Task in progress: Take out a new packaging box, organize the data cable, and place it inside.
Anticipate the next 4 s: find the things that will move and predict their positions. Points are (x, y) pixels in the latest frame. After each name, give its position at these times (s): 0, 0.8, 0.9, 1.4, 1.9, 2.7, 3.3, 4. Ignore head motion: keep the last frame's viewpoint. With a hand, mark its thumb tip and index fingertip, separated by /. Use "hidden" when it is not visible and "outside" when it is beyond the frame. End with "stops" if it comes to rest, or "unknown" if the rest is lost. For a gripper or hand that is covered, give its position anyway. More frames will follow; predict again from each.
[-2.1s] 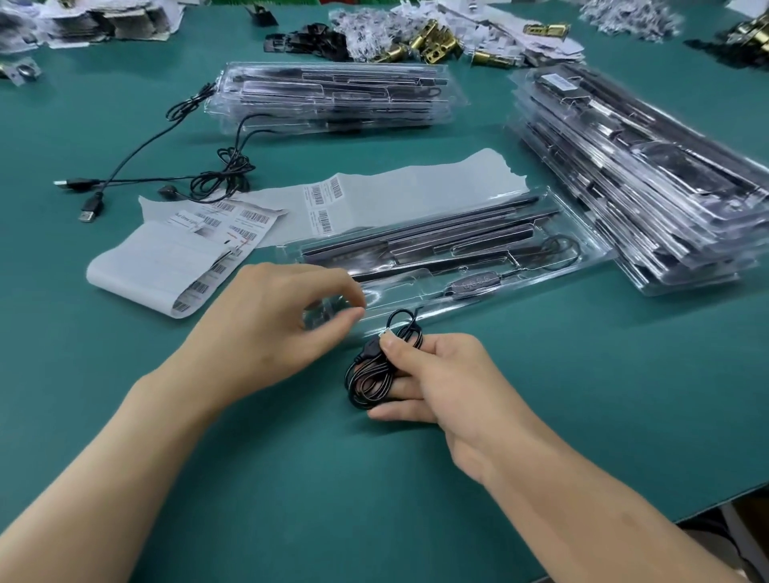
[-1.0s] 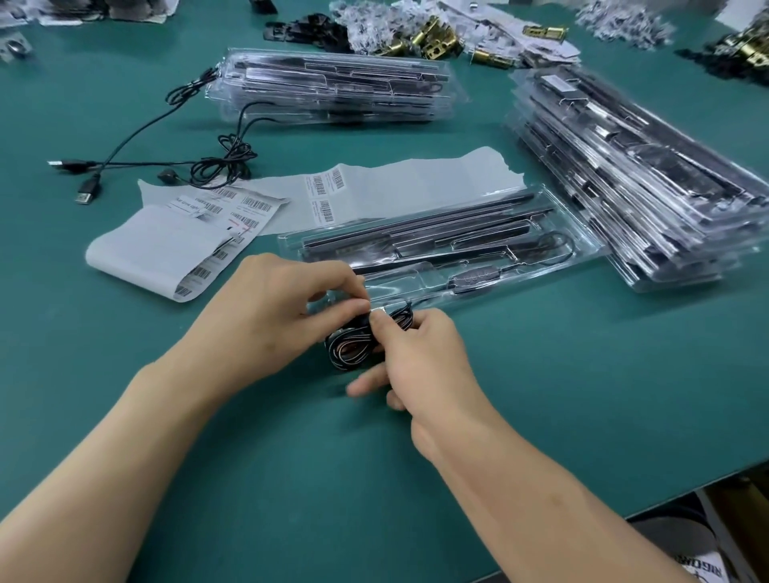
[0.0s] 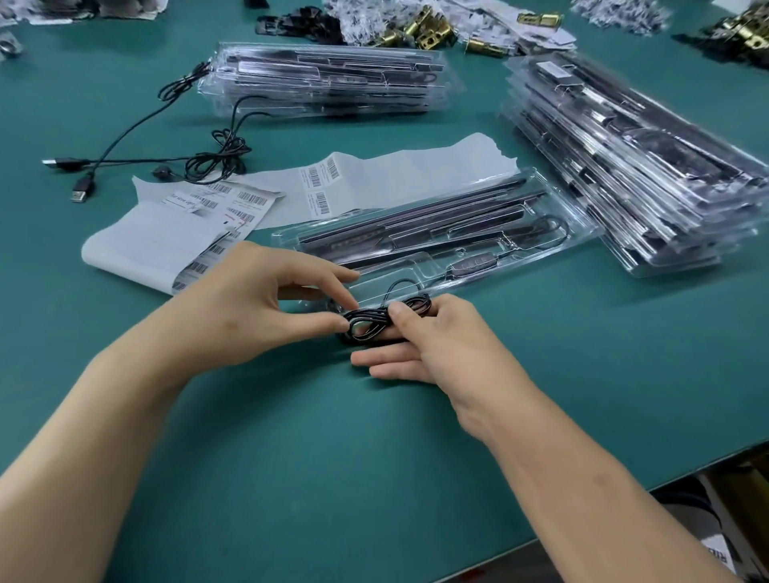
coiled black USB cable: (382, 320) (381, 316) (380, 316) (376, 313) (365, 314) (355, 313) stops
left hand: (346, 327)/(353, 309) (350, 341)/(346, 321) (350, 337)/(344, 318) (353, 333)/(343, 321) (343, 333)/(355, 306) (309, 345)/(305, 320) (341, 351)/(320, 298) (319, 327)/(343, 301)
right hand: (389, 301)/(383, 317) (393, 299)/(413, 294) (392, 299)/(429, 289) (408, 309)/(442, 271) (401, 299)/(411, 283) (396, 301)/(396, 288) stops

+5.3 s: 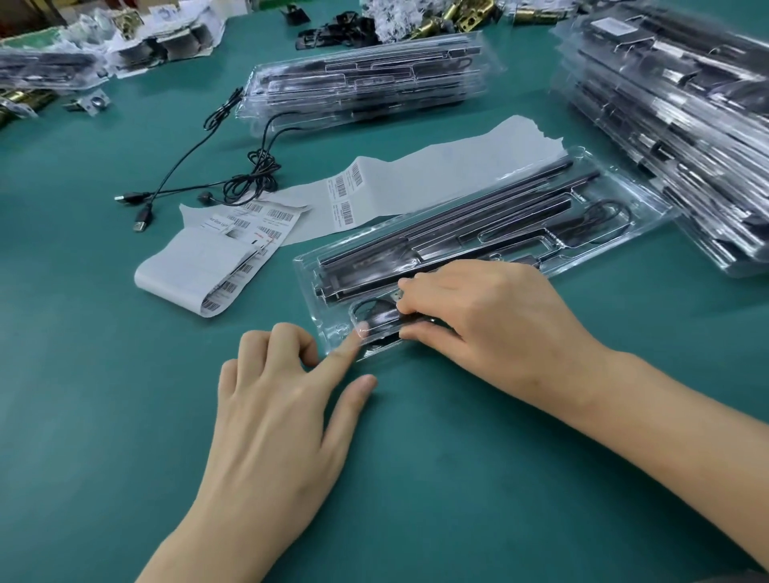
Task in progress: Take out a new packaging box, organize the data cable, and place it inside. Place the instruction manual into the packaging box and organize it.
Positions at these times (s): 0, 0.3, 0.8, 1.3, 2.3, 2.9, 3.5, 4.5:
clear plastic blister package with grow light: (472, 245) (474, 245) (474, 244) (475, 248) (493, 272) stops
small white instruction manual: hidden hidden hidden hidden (250, 235) (248, 245) (387, 288) (480, 269)
left hand: (360, 377)/(353, 337) (358, 381)/(350, 331) (347, 385)/(343, 355) (385, 360)/(385, 330) (257, 246)/(245, 232) (235, 227)/(238, 228) (346, 245)/(357, 237) (421, 267)/(404, 271)
right hand: (403, 322)/(416, 314) (432, 317)/(413, 305) (429, 322)/(411, 307) (474, 324)/(460, 301) (265, 231)/(256, 216) (268, 233)/(270, 233) (413, 252)/(395, 221) (510, 283)/(491, 278)

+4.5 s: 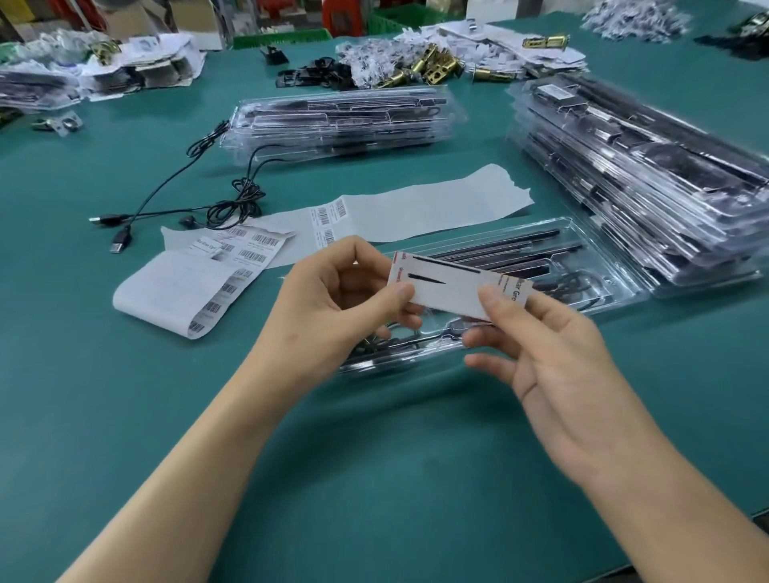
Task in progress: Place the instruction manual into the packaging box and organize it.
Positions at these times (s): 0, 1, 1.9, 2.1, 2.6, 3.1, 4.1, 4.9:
small white instruction manual: (459, 288) (416, 370) (387, 346) (391, 346) (371, 360) (375, 350) (446, 368) (452, 361)
left hand: (408, 287)/(393, 290) (369, 350)/(367, 334) (366, 344)/(365, 333) (365, 346)/(362, 338) (365, 340)/(356, 338) (365, 343)/(358, 342) (364, 339)/(350, 335) (365, 345)/(358, 346)
right hand: (486, 300)/(468, 296) (418, 370)/(409, 355) (401, 333)/(421, 339) (411, 339)/(415, 336) (403, 367)/(396, 361) (401, 351)/(408, 349) (478, 392)/(457, 364) (444, 368)/(445, 346)

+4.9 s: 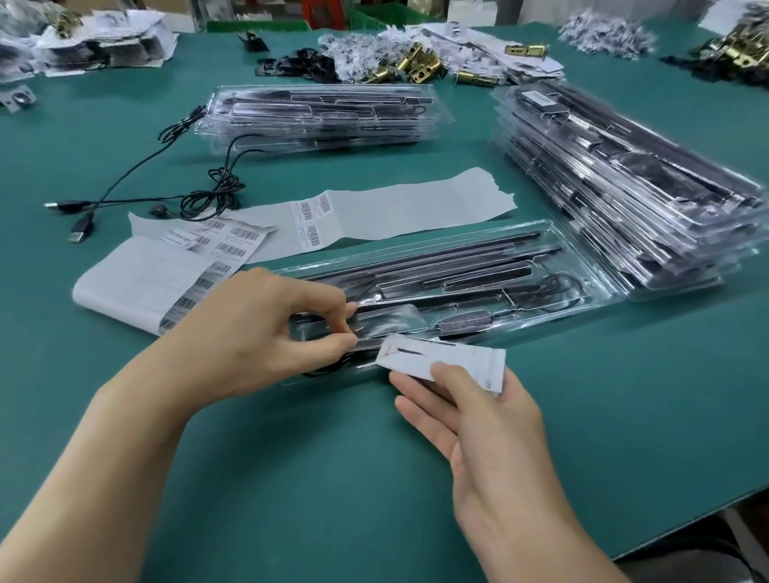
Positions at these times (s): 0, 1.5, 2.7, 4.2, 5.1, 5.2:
small white instruction manual: (441, 362) (422, 363) (393, 350) (360, 344) (342, 343) (350, 341)
left hand: (355, 345)/(347, 347) (357, 362)/(360, 335) (354, 350)/(351, 341) (349, 358)/(352, 347) (349, 369)/(351, 336) (342, 376)/(352, 340)
right hand: (433, 369)/(434, 346) (438, 377)/(419, 364) (426, 362)/(407, 361) (383, 330)/(389, 330) (395, 350)/(362, 332) (390, 350)/(381, 336)

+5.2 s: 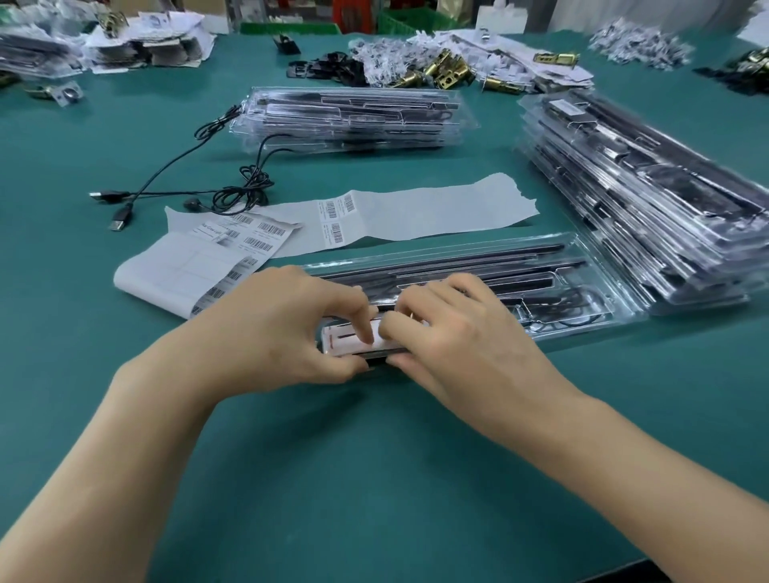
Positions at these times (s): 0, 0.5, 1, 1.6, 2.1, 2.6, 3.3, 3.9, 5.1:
left hand: (362, 369)/(372, 335) (311, 383)/(285, 366) (287, 417)/(289, 392) (337, 423)/(320, 378) (331, 409)/(322, 390) (345, 417)/(347, 396) (362, 414)/(351, 383) (305, 417)/(320, 387) (326, 412)/(324, 383)
right hand: (408, 348)/(400, 333) (420, 354)/(407, 349) (423, 354)/(409, 352) (430, 356)/(410, 356) (407, 359)/(386, 344) (415, 359)/(391, 343) (416, 352)/(404, 356) (419, 357)/(407, 365) (405, 360)/(406, 366)

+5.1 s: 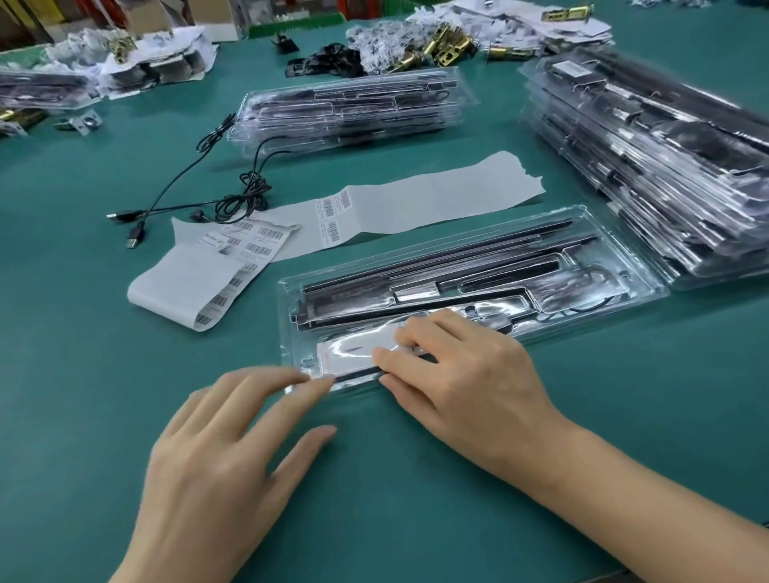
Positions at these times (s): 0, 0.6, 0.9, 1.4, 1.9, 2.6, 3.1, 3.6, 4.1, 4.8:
clear plastic blister package with grow light: (466, 295) (462, 292) (462, 290) (463, 292) (467, 291) (475, 290) (469, 293) (447, 289) (445, 284) (461, 109)
small white instruction manual: (367, 349) (367, 349) (367, 349) (367, 349) (353, 350) (364, 346) (356, 348) (358, 340) (366, 327) hidden
left hand: (318, 412)/(316, 384) (359, 386)/(354, 360) (358, 384)/(383, 347) (328, 384)/(342, 361) (302, 350)/(290, 368) (315, 348)/(310, 361) (309, 347)/(312, 360) (285, 357)/(296, 360) (288, 339)/(300, 345) (378, 231)/(397, 223)
right hand: (396, 356)/(400, 362) (427, 388)/(404, 341) (427, 390)/(402, 340) (403, 401)/(370, 339) (359, 365)/(349, 330) (356, 357)/(349, 326) (402, 351)/(372, 332) (484, 315)/(476, 301) (498, 280)/(487, 287) (469, 57)/(486, 79)

